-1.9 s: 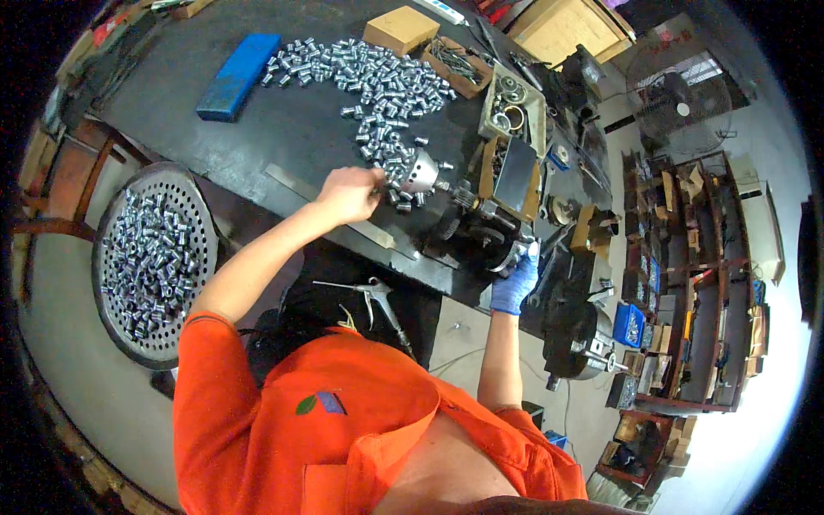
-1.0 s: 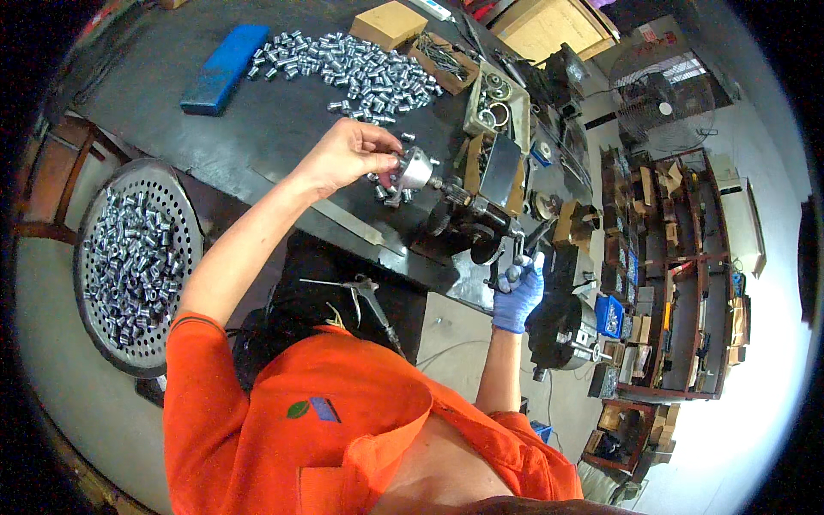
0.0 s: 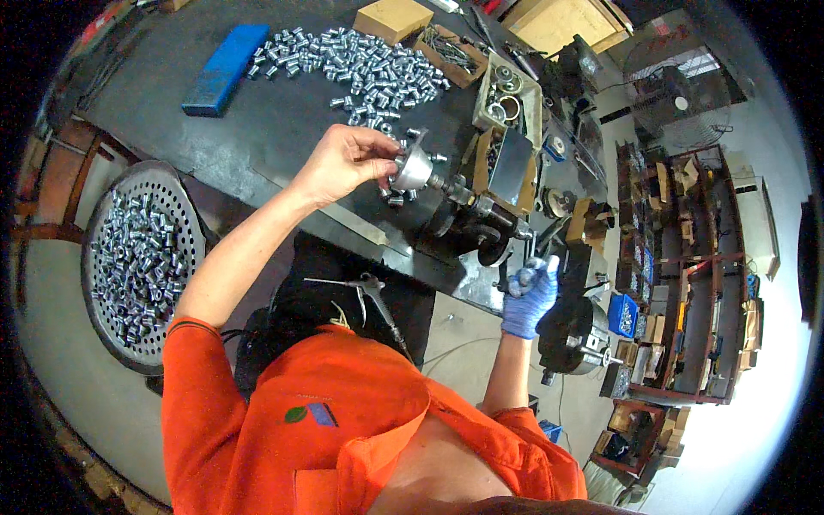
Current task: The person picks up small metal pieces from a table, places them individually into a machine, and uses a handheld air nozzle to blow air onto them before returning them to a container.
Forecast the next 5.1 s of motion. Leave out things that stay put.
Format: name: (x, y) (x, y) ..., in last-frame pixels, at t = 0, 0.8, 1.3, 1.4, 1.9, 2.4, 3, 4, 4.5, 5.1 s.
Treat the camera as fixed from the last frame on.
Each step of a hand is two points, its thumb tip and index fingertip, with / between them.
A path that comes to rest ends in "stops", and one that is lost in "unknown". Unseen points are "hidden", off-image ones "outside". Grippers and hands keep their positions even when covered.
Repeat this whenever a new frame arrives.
small metal sleeve: (397, 162) (394, 148) (327, 159) (245, 171) hidden hidden hidden hidden hidden hidden
small metal sleeve: hidden hidden hidden hidden hidden hidden (397, 158) (399, 160) (397, 156) (327, 155)
machine crank handle: (532, 264) (549, 235) (532, 217) (543, 215) (520, 253) (521, 246) (522, 248) (522, 231) (552, 238) (546, 218)
left hand: (392, 166)/(402, 152) (397, 140)/(383, 167) (322, 153)/(321, 157) (235, 167)/(236, 170) (226, 181)/(223, 171) (360, 173)/(366, 159) (389, 161)/(398, 152) (391, 167)/(402, 151) (398, 154)/(392, 166) (317, 154)/(320, 149)
right hand: (561, 261)/(540, 261) (589, 215)/(576, 219) (550, 196)/(537, 204) (570, 191)/(556, 202) (534, 250)/(520, 253) (530, 240)/(521, 235) (532, 242)/(520, 236) (528, 217)/(513, 215) (597, 220)/(576, 219) (575, 196)/(559, 203)

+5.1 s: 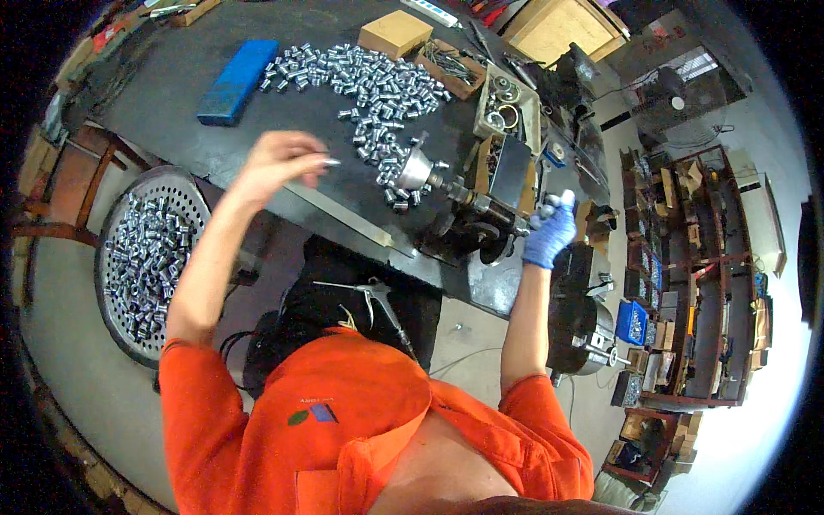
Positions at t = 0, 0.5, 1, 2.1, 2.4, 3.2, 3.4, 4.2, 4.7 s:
machine crank handle: (543, 218) (519, 252) (519, 247) (531, 263) (535, 258) (547, 237) (537, 217) (520, 249) (521, 230)
left hand: (322, 161)/(324, 157) (150, 223)/(141, 210) (362, 166)/(362, 152) (398, 163)/(404, 160) (396, 164)/(400, 168) (389, 168)/(398, 164) (393, 166)/(399, 157) (403, 156)/(392, 180) (398, 152)/(386, 180)
right hand: (570, 194)/(555, 203) (533, 243)/(520, 247) (529, 238)/(521, 239) (562, 262)/(539, 264) (577, 252)/(552, 251) (588, 214)/(569, 216) (569, 192)/(549, 199) (530, 241)/(522, 241) (532, 211)/(520, 219)

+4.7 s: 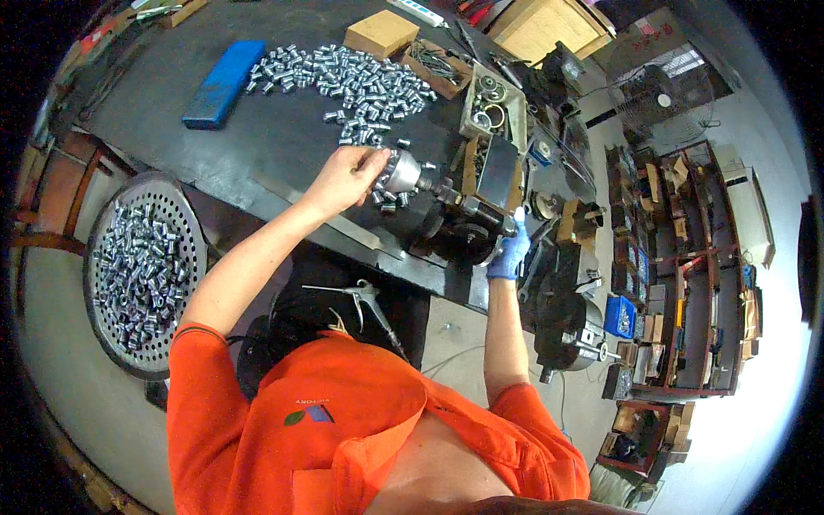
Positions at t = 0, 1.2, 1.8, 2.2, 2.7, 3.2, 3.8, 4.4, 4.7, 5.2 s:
small metal sleeve: (388, 158) (390, 158) (371, 145) hidden hidden hidden hidden hidden hidden hidden
machine crank handle: (510, 230) (531, 258) (539, 231) (510, 242) (509, 237) (508, 244) (508, 245) (513, 260) (509, 246) (528, 261)
left hand: (390, 154)/(377, 182) (392, 154)/(385, 180) (372, 142)/(364, 170) (149, 208)/(148, 227) (315, 155)/(322, 138) (334, 148)/(330, 140) (387, 158)/(389, 163) stops
right hand: (521, 211)/(509, 219) (571, 249)/(552, 253) (577, 215)/(557, 219) (521, 233)/(509, 237) (516, 231)/(506, 222) (516, 239)/(502, 236) (514, 239)/(509, 228) (533, 254)/(514, 262) (522, 234)/(511, 236) (569, 250)/(545, 256)

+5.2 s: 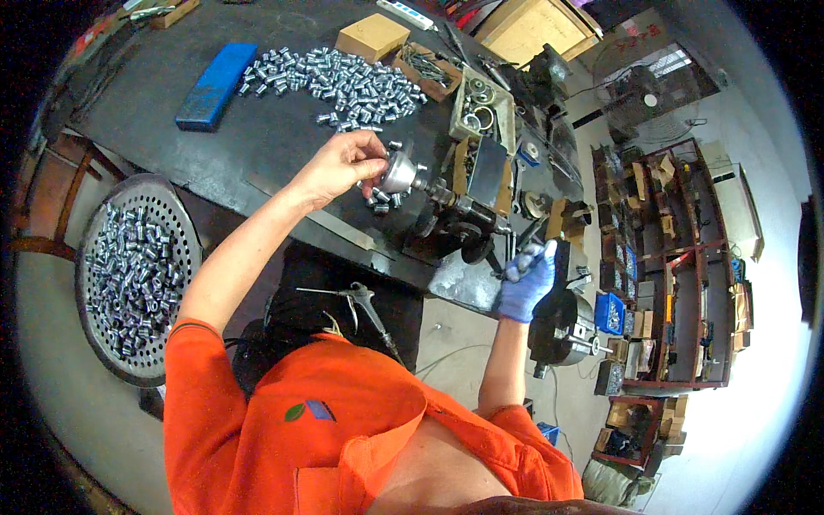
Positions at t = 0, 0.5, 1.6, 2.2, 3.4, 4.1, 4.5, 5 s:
metal air blow gun: (359, 297) (359, 297) (359, 297) (359, 297) (323, 252) (295, 231) stops
machine crank handle: (520, 257) (505, 224) (503, 253) (511, 281) (510, 248) (507, 258) (506, 242) (521, 222)
left hand: (385, 163)/(384, 164) (381, 167)/(385, 161) (377, 155)/(368, 177) (121, 250)/(109, 244) (349, 270)/(344, 258) (324, 255)/(305, 252) (310, 250)/(296, 251) (310, 251)/(299, 256)
right hand: (559, 247)/(536, 253) (519, 206)/(505, 212) (517, 241)/(504, 246) (525, 283)/(519, 283) (305, 335)/(317, 305) (511, 262)/(500, 264) (514, 228)/(496, 225) (542, 199)/(525, 204)

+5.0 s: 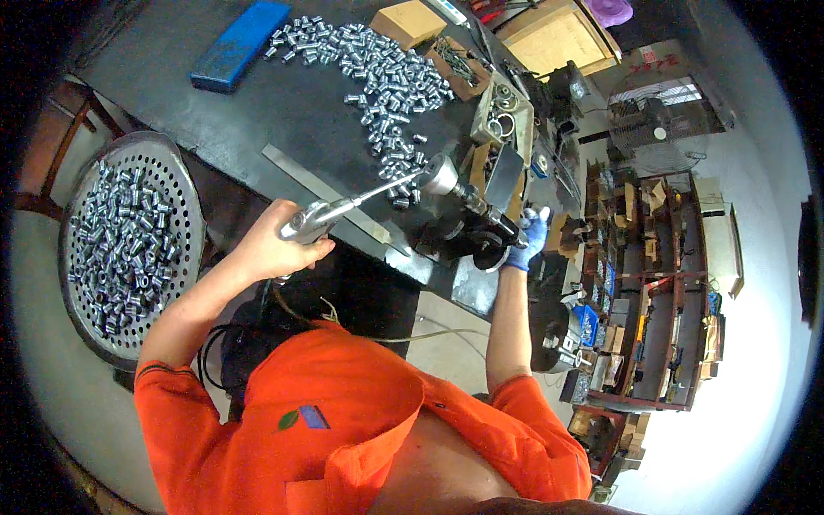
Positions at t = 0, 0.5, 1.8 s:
metal air blow gun: (313, 220) (312, 221) (289, 204)
machine crank handle: (527, 230) (540, 243) (522, 261)
left hand: (331, 242)/(317, 246) (327, 243)/(312, 248) (326, 235)/(313, 216)
right hand: (549, 211)/(533, 213) (582, 229)/(558, 227) (521, 284)/(517, 271)

